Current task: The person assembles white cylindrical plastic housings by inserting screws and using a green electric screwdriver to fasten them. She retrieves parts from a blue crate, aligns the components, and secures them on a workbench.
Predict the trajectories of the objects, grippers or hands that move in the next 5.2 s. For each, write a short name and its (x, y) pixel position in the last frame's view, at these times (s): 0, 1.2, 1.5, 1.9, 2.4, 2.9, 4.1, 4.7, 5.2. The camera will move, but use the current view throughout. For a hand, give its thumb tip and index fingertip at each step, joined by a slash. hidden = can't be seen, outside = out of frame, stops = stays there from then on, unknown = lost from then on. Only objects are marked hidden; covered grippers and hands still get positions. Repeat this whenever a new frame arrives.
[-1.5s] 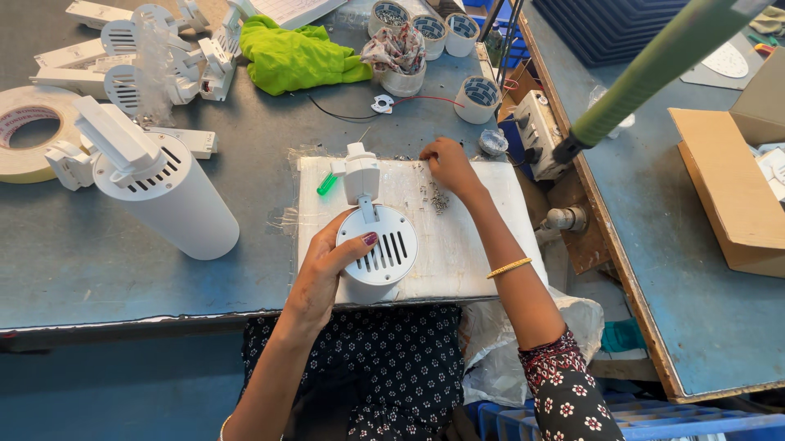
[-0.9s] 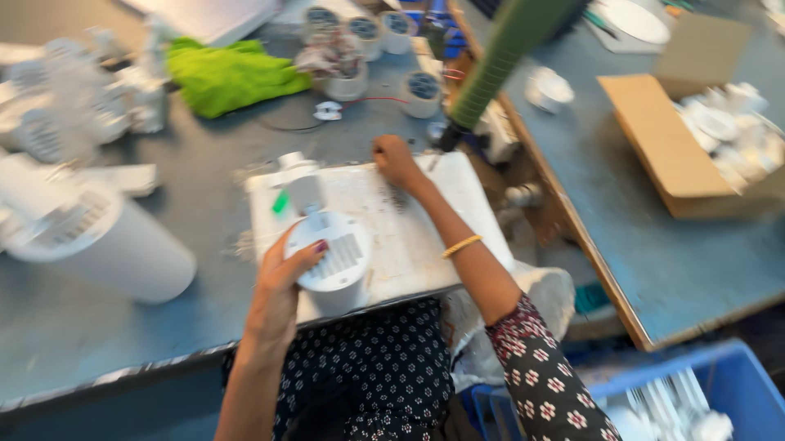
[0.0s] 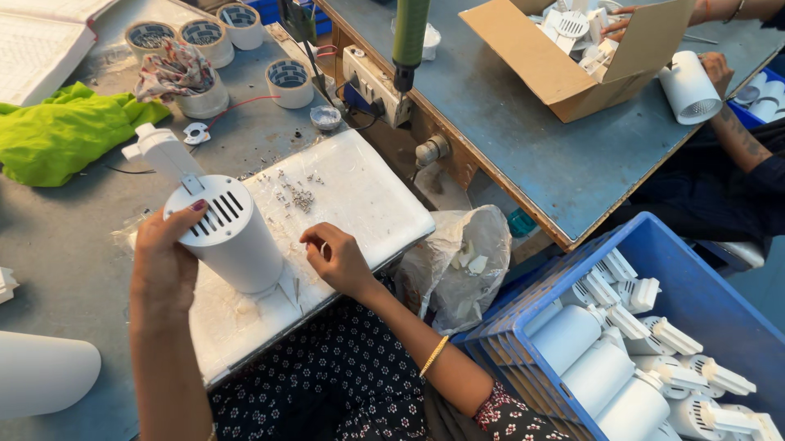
white cylindrical housing with vented cap and adapter: (229, 239) (232, 238) (139, 190) (96, 159) (67, 160) (56, 139) outside stops
white cylindrical housing: (39, 374) (39, 374) (39, 374) (39, 374) (39, 374) (39, 374) outside (224, 273) (267, 253)
white vented cap with track adapter: outside outside outside outside outside outside outside (221, 243) (267, 227)
left hand: (193, 206)/(209, 196) (268, 239)/(190, 222) (158, 175)/(55, 166) (110, 129)/(20, 117) (65, 113)/outside (76, 125)/outside (55, 312)/outside (282, 277)/(165, 236) (308, 275)/(170, 245)
right hand: (310, 247)/(305, 243) (318, 237)/(313, 234) (327, 234)/(321, 232) (333, 233)/(326, 231) (336, 233)/(329, 230) (332, 232)/(326, 228) (319, 240)/(314, 239) (224, 288)/(183, 221) (240, 212)/(211, 168)

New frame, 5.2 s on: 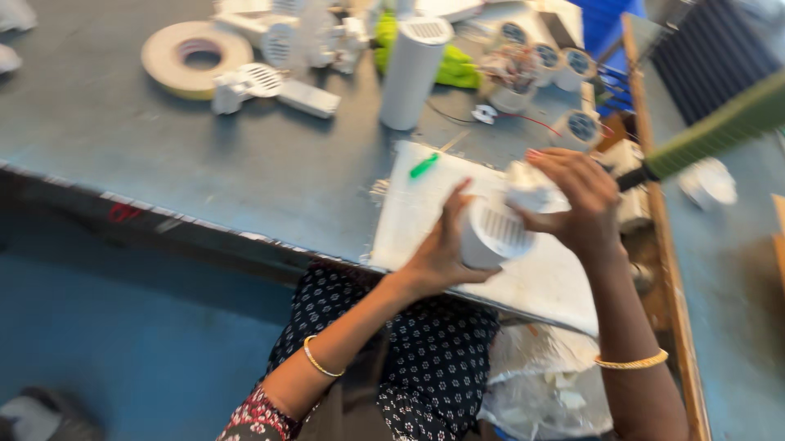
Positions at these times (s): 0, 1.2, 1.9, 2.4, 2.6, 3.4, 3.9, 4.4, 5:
white cylindrical housing: (493, 236) (484, 243) (475, 242) (478, 244) (479, 244) (479, 245) (470, 246) stops
white vented cap with track adapter: (505, 220) (497, 222) (491, 221) (492, 221) (492, 221) (495, 224) (488, 223) stops
green electric screwdriver: (705, 138) (705, 138) (705, 138) (705, 138) (705, 138) (705, 138) (705, 138) (727, 154) (783, 152)
left hand: (495, 274)/(459, 180) (493, 282)/(476, 202) (483, 280)/(466, 202) (484, 281)/(466, 205) (485, 283)/(469, 205) (488, 282)/(470, 203) (480, 281)/(463, 204) stops
right hand: (512, 199)/(533, 161) (368, 270)/(377, 246) (377, 251)/(391, 242) (380, 257)/(393, 254) (379, 248)/(391, 248) outside outside outside/(782, 128) outside/(761, 107)

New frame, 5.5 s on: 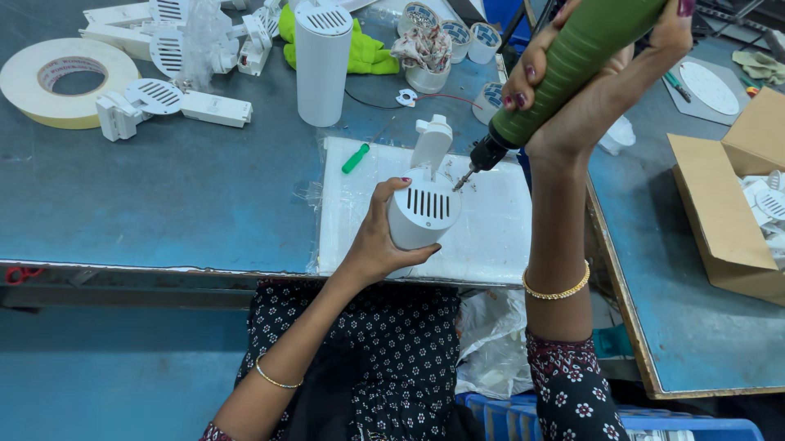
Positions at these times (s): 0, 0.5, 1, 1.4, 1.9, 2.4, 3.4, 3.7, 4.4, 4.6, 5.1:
green electric screwdriver: (570, 64) (591, 60) (578, 53) (565, 36) (510, 34) (514, 41) (487, 33) (488, 35) (563, 77) (564, 82) (542, 89)
left hand: (435, 253)/(404, 182) (435, 254)/(406, 183) (436, 254)/(405, 177) (435, 252)/(392, 164) stops
right hand: (698, 68)/(554, 42) (574, 42)/(556, 42) (543, 37)/(550, 36) outside outside/(485, 4) (482, 6)/(488, 20) (459, 3)/(466, 18) outside/(472, 5) (527, 65)/(537, 63) (527, 73)/(537, 70) (504, 77)/(518, 74)

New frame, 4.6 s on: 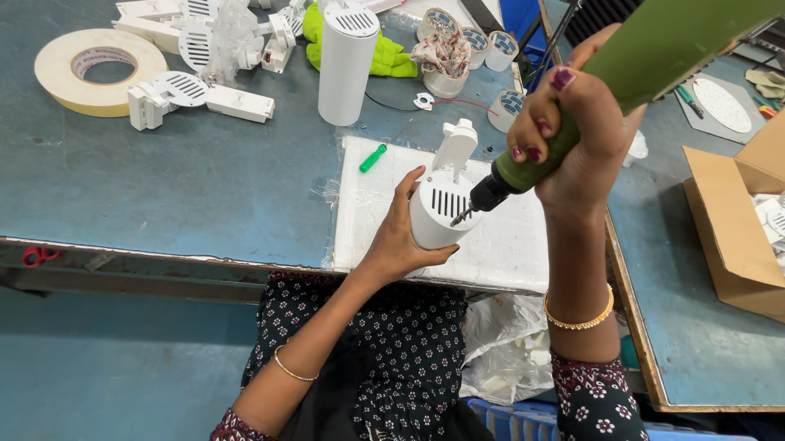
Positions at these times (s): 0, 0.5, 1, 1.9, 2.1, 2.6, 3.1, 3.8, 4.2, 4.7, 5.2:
white cylindrical housing: (439, 222) (437, 222) (438, 220) (424, 231) stops
green electric screwdriver: (601, 88) (584, 98) (586, 95) (616, 99) (597, 110) (612, 89) (611, 68) (615, 70) (614, 54) (571, 25) (550, 23)
left hand: (454, 253)/(420, 166) (454, 253)/(419, 166) (450, 252)/(421, 173) (485, 112)/(480, 143) (481, 114)/(477, 142) (477, 118)/(472, 142) (475, 118)/(473, 144) (479, 115)/(475, 139) (482, 110)/(479, 136) (484, 109)/(485, 135) (474, 105)/(484, 136)
right hand: (568, 77)/(576, 75) (546, 80)/(559, 78) (542, 72)/(553, 70) (550, 69)/(559, 69) (545, 69)/(555, 71) (579, 35)/(586, 47) (567, 41)/(572, 52) (568, 40)/(572, 49) (568, 15)/(569, 23) (519, 4)/(524, 15) (498, 9)/(504, 1)

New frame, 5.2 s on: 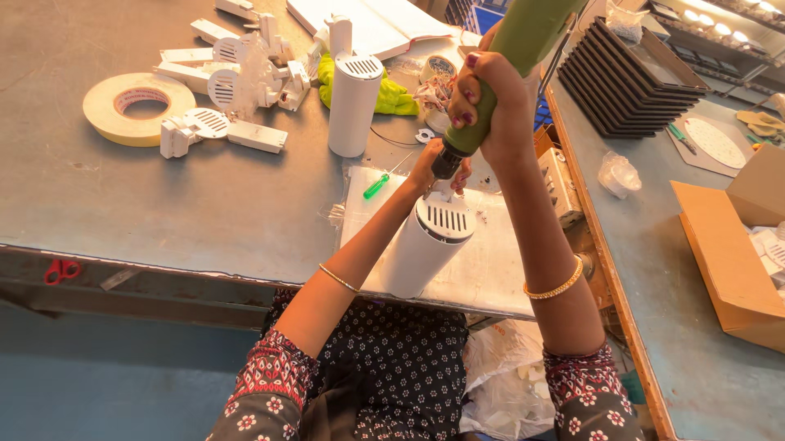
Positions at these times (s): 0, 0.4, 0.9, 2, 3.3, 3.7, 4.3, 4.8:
white vented cap with track adapter: (445, 213) (445, 211) (441, 206) (459, 163) (445, 204) (452, 203) (449, 211) (449, 210)
green electric screwdriver: (505, 67) (497, 77) (567, 99) (649, 149) stops
left hand: (465, 135)/(475, 162) (459, 129)/(480, 156) (465, 147)/(464, 166) (487, 103)/(481, 126) (435, 198)/(425, 193) (436, 205)/(428, 201) (429, 206)/(422, 201) (429, 205)/(426, 197)
right hand: (477, 58)/(483, 52) (475, 59)/(481, 57) (575, 59)/(567, 58) (514, 158)/(480, 156) (464, 192)/(433, 185) (477, 188)/(446, 179) (458, 193)/(447, 186) (460, 192)/(447, 185)

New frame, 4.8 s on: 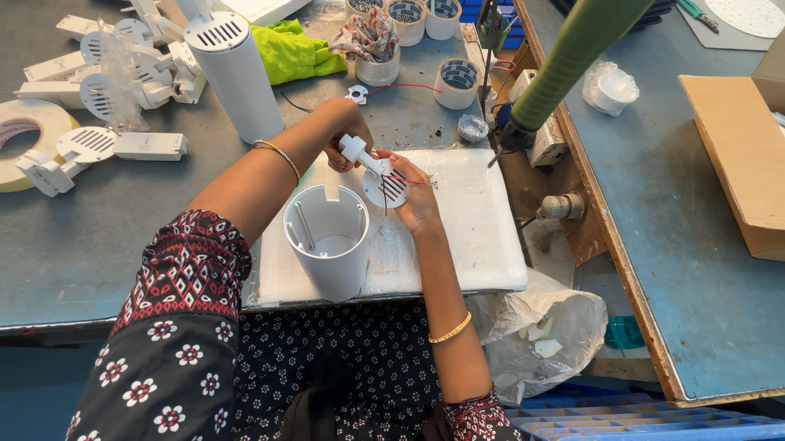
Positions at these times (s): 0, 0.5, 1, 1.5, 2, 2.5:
white vented cap with track adapter: (385, 184) (384, 162) (388, 146) (419, 139) (458, 110) (475, 84)
left hand: (357, 183)/(347, 176) (356, 163)/(344, 161) (361, 146)/(346, 152) (391, 144)/(384, 149) (438, 107)/(430, 117) (452, 77)/(446, 79)
right hand: (395, 158)/(380, 152) (411, 150)/(391, 150) (412, 147)/(393, 147) (406, 147)/(398, 142) (442, 120)/(434, 111) (473, 98)/(454, 97)

